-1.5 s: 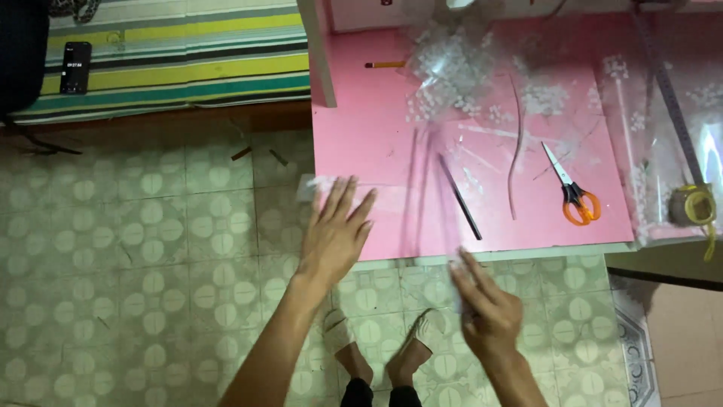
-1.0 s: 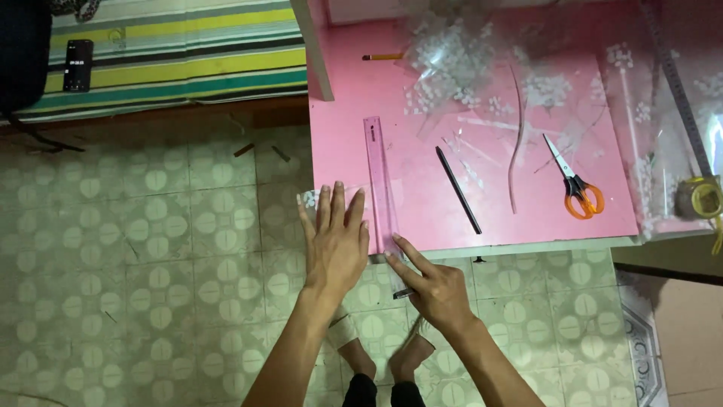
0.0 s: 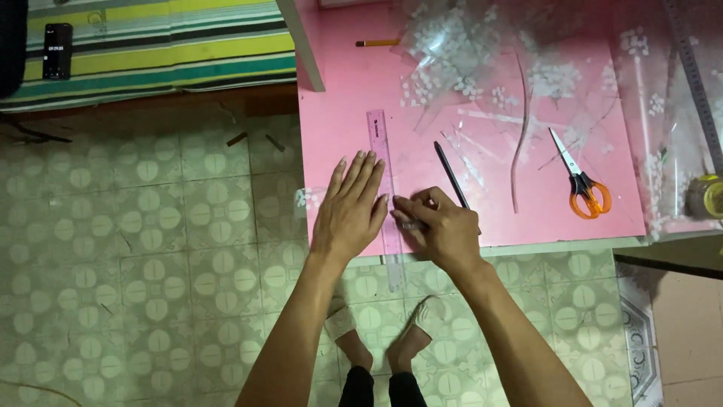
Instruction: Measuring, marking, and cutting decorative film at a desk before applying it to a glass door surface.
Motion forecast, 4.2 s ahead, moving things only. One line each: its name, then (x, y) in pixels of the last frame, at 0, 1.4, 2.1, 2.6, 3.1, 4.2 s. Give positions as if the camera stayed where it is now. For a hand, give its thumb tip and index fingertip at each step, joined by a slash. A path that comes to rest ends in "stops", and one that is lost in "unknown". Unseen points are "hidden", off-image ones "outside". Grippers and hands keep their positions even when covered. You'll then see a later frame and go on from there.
slim metal utility knife: (413, 226) (416, 233) (425, 196) (429, 192) (431, 187) (410, 198)
right hand: (403, 221)/(393, 202) (400, 219)/(397, 202) (422, 197)/(419, 187) (428, 192)/(424, 183) (429, 188)/(427, 177) (404, 194)/(404, 184)

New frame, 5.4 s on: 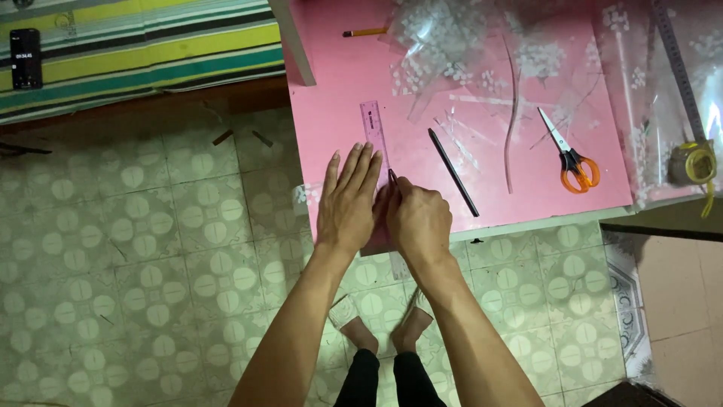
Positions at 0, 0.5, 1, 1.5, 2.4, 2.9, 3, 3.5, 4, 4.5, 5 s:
pink transparent ruler: (384, 190) (388, 192) (390, 194) (375, 188) (371, 180) (370, 183) (363, 187) (333, 208) (362, 193) stops
frosted floral film strip: (346, 190) (347, 191) (349, 191) (347, 188) (348, 188) (347, 188) (345, 189) (382, 180) (569, 148) (402, 210) (347, 208)
slim metal utility knife: (398, 190) (401, 202) (406, 216) (428, 169) (442, 169) stops
left hand: (384, 189)/(381, 153) (391, 185)/(381, 154) (389, 186)/(382, 154) (372, 186)/(383, 158) (384, 177)/(384, 156) (369, 175)/(364, 151) (363, 175)/(357, 153) (335, 192)/(302, 173) (420, 198)/(404, 177) (414, 179)/(441, 189) (342, 197)/(357, 213)
right hand: (402, 197)/(396, 186) (407, 218)/(400, 200) (409, 232)/(405, 217) (430, 172)/(431, 170) (401, 186)/(398, 182) (387, 188)/(389, 168) (386, 183)/(387, 162) (428, 174)/(432, 169) (611, 217)/(611, 215) (436, 269)/(421, 251) (409, 170)/(410, 160)

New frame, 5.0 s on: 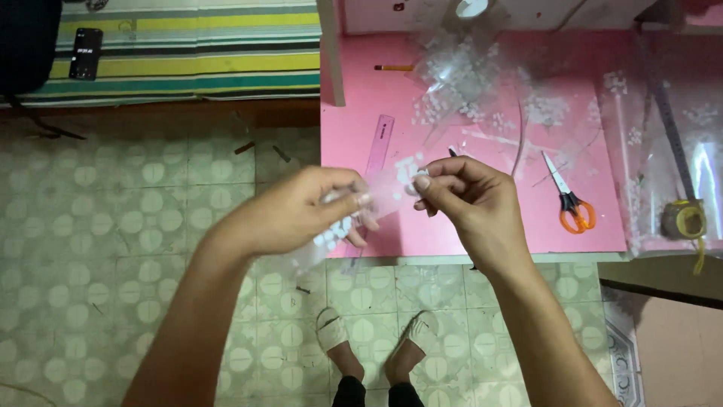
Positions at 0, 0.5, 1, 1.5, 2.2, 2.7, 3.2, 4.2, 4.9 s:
pink transparent ruler: (369, 190) (367, 207) (458, 211) (413, 202) (405, 199) (412, 194) (412, 192) (416, 193) (419, 192)
frosted floral film strip: (361, 208) (315, 210) (368, 194) (365, 205) (359, 202) (360, 202) stops
left hand: (359, 195)/(370, 213) (332, 188)/(341, 200) (385, 198)/(385, 187) (390, 202)/(393, 189) (384, 204)/(394, 188) (403, 206)/(410, 179) stops
right hand: (419, 183)/(421, 175) (373, 261)/(353, 252) (465, 261)/(453, 244) (404, 266)/(394, 245) (399, 268)/(390, 241) (417, 239)/(413, 217) (407, 234)/(412, 216) stops

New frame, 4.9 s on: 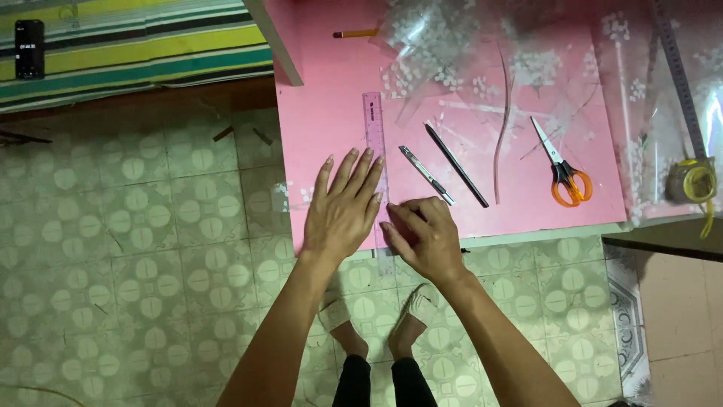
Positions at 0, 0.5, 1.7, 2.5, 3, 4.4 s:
slim metal utility knife: (426, 175) (426, 175) (425, 173) (416, 180) (392, 189) (394, 218)
right hand: (385, 225)/(388, 207) (386, 223)/(390, 205) (420, 187)/(425, 173) (424, 197)/(417, 178) (399, 201)/(388, 184) (392, 234)/(390, 217)

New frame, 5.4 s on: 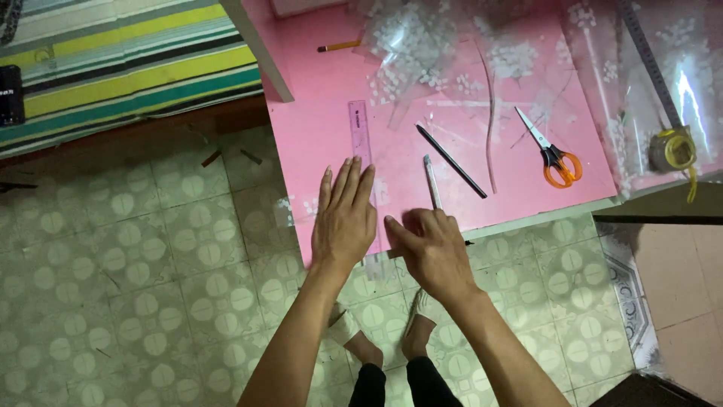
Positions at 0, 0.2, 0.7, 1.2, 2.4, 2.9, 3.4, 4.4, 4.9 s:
pink transparent ruler: (366, 190) (356, 188) (348, 178) (373, 178) stops
frosted floral film strip: (331, 201) (332, 200) (330, 197) (476, 125) hidden hidden hidden hidden hidden
slim metal utility knife: (433, 187) (432, 192) (436, 196) (441, 201) stops
orange-handled scissors: (551, 154) (551, 154) (551, 154) (551, 154) (581, 211) hidden hidden hidden hidden
left hand: (366, 200)/(372, 166) (358, 200)/(365, 170) (351, 182)/(341, 164) (371, 176)/(365, 158) unknown
right hand: (401, 237)/(385, 222) (423, 231)/(412, 214) (391, 181)/(383, 183) (568, 94)/(567, 90) (573, 234)/(565, 225) unknown

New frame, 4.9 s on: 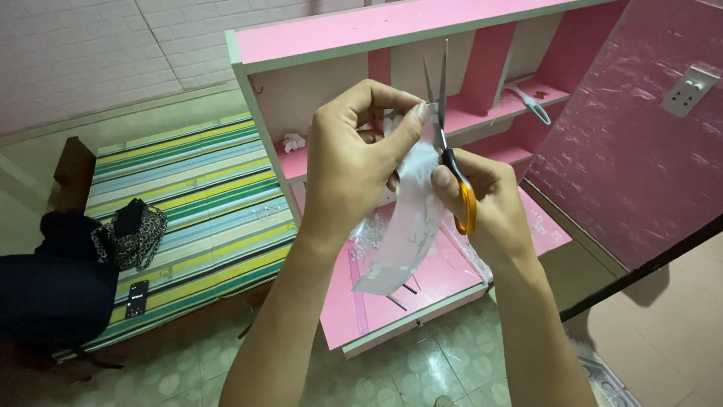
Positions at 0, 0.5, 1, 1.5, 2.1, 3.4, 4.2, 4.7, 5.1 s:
frosted floral film strip: (412, 206) (410, 205) (408, 207) (395, 185) (365, 107) (410, 50) (440, 135) (437, 129) (529, 150)
orange-handled scissors: (447, 154) (448, 154) (445, 155) (453, 162) (438, 191) (445, 252) (453, 257) stops
left hand: (423, 109)/(418, 111) (424, 108)/(420, 113) (423, 108)/(420, 114) (399, 104)/(395, 106) (342, 1)/(343, 0) (383, 19)/(378, 20) (439, 137)/(443, 113) (406, 109)/(405, 83) (466, 113)/(462, 116)
right hand: (433, 170)/(434, 197) (432, 173)/(423, 188) (428, 174)/(431, 199) (436, 174)/(427, 167) (424, 199)/(425, 195) (449, 260)/(444, 253) (426, 231)/(418, 231) (489, 148)/(484, 146) (628, 179)/(617, 183)

